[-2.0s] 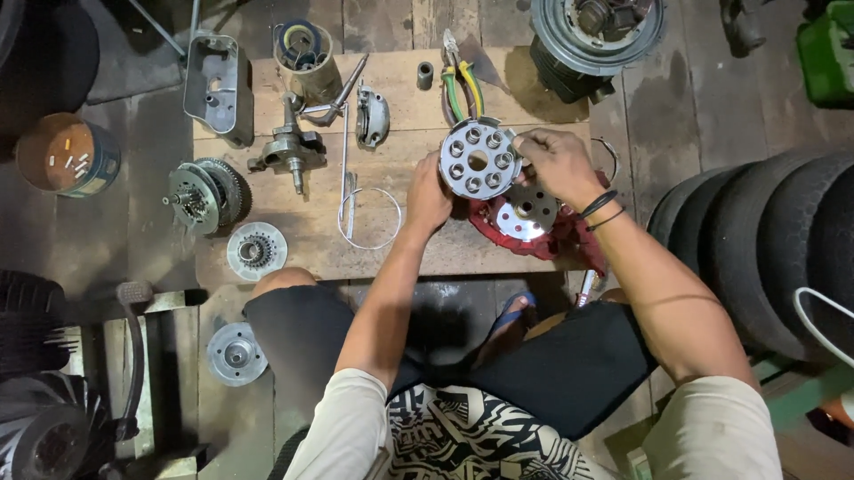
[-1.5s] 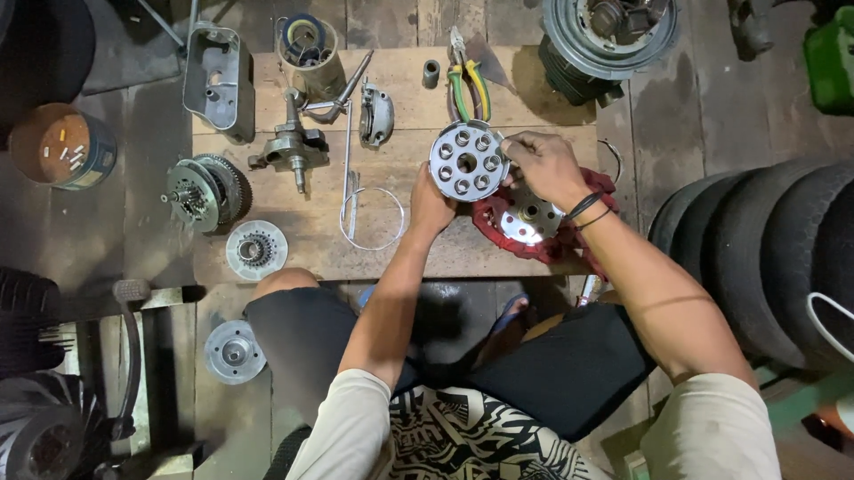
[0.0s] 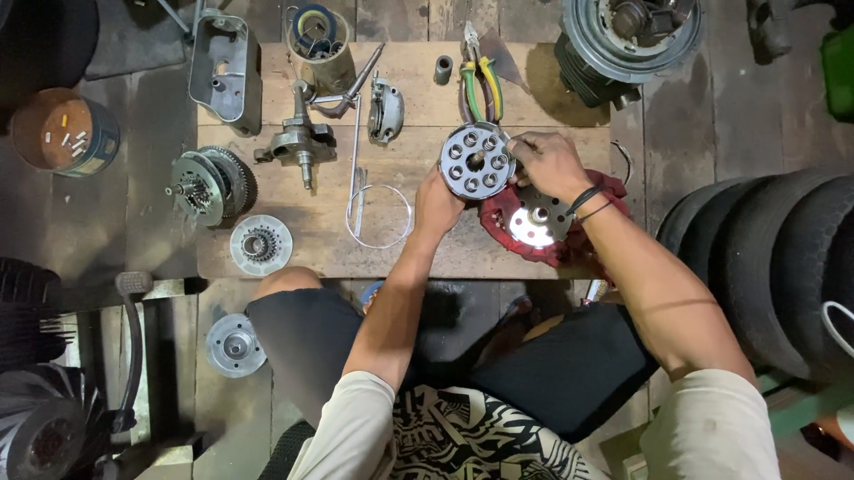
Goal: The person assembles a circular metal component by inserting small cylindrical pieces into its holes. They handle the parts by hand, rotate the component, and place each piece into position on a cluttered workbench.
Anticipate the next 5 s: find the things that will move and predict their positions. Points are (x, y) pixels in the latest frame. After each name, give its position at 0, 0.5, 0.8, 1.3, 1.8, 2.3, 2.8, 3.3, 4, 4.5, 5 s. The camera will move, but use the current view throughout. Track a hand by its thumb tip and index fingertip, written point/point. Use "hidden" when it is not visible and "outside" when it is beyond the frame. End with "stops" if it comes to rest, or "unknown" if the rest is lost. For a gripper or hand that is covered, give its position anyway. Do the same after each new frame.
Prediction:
left hand: (471, 184)/(461, 167) (458, 185)/(454, 174) (454, 186)/(452, 172) (452, 185)/(451, 174) (456, 187)/(453, 175) (453, 188)/(447, 173) (427, 184)/(435, 168) (480, 180)/(485, 168) (466, 166)/(470, 156) (467, 169)/(467, 155) (462, 167)/(462, 152)
right hand: (513, 152)/(507, 152) (508, 151)/(503, 154) (501, 152)/(498, 155) (493, 158)/(495, 161) (507, 152)/(502, 153) stops

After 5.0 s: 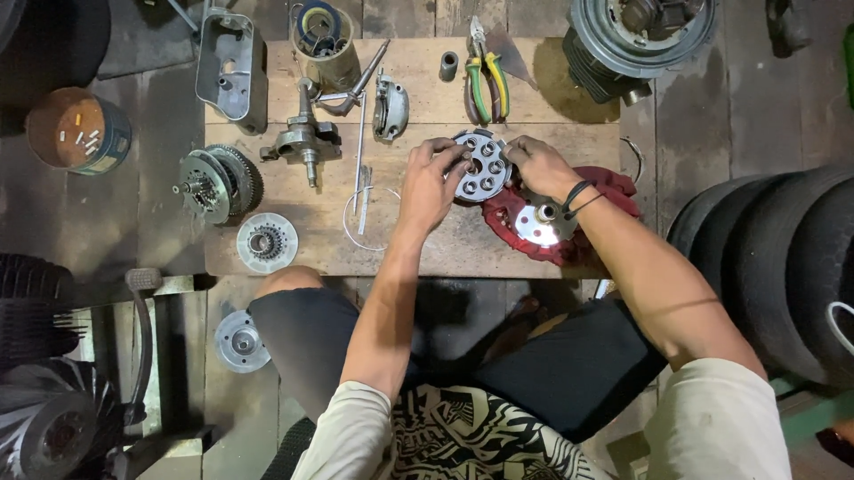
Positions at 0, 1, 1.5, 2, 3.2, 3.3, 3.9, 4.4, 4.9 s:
shiny perforated metal disc with central hub: (544, 217) (544, 217) (544, 217) (544, 217) (550, 216) (553, 213) (559, 158) (503, 157) (485, 157)
right hand: (508, 148)/(509, 156) (499, 149)/(497, 159) (499, 149)/(498, 157) (520, 152)/(521, 144) (547, 225)/(559, 207) (553, 225)/(561, 201) (569, 176)/(570, 150) (513, 173)/(510, 145) (495, 172)/(490, 144)

